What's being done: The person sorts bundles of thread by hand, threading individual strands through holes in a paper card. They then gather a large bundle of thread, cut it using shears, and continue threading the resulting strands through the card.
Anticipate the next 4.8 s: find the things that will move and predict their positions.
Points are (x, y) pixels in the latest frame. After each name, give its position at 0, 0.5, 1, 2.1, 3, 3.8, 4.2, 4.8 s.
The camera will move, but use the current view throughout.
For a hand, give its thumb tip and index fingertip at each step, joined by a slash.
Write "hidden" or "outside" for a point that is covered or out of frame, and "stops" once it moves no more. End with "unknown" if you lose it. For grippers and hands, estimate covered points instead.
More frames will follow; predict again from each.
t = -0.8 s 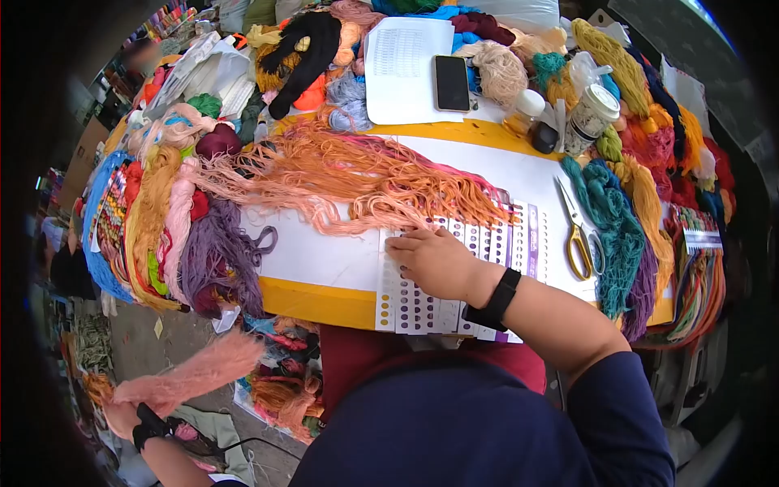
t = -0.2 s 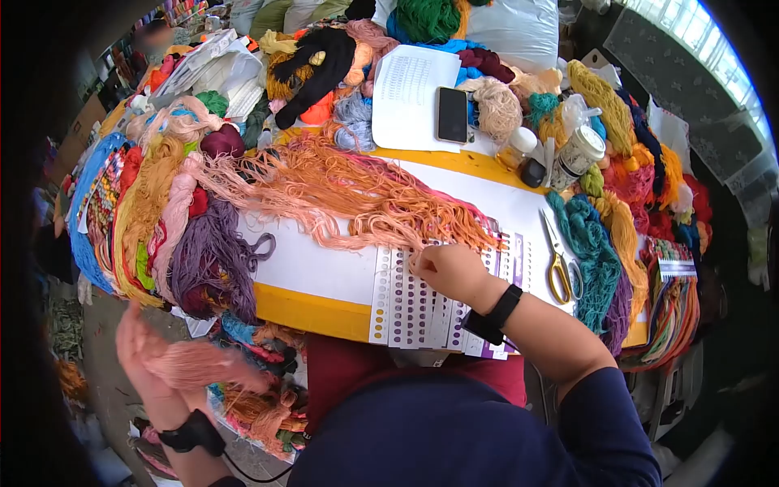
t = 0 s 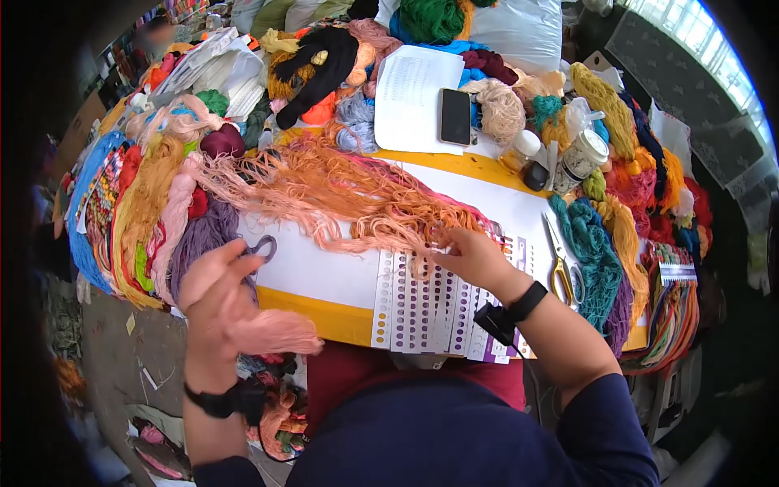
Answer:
pale pink thread skein: (253, 326) (325, 232) (319, 220) (350, 338) (342, 333) (343, 323) (338, 323) (333, 330)
left hand: (231, 271)/(237, 241) (378, 230)/(373, 229) (326, 178)/(331, 174) (395, 347)/(400, 298) (383, 335)/(389, 301) (382, 318)/(390, 301) (380, 316)/(387, 305) (375, 317)/(383, 314)
right hand: (436, 259)/(445, 257) (452, 266)/(457, 264) (450, 268)/(456, 265) (397, 332)/(388, 335) (403, 329)/(393, 326) (406, 321)/(400, 320) (404, 321)/(398, 318) (398, 328)/(392, 325)

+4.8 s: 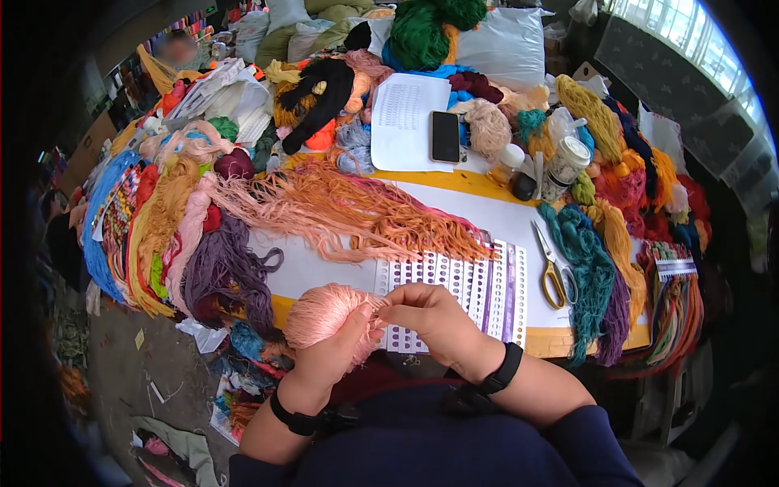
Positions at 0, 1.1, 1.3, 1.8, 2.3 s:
pale pink thread skein: (329, 317) (327, 320) (328, 319) (242, 325) (381, 254)
length of pale pink thread: hidden hidden hidden (496, 294) (567, 270)
left hand: (365, 306)/(372, 303) (367, 308)/(372, 304) (359, 305)/(365, 302) (177, 283)/(182, 286) (408, 214)/(416, 215)
right hand: (385, 314)/(380, 312) (382, 317)/(380, 314) (382, 308)/(376, 308) (629, 207)/(622, 210) (469, 268)/(471, 266)

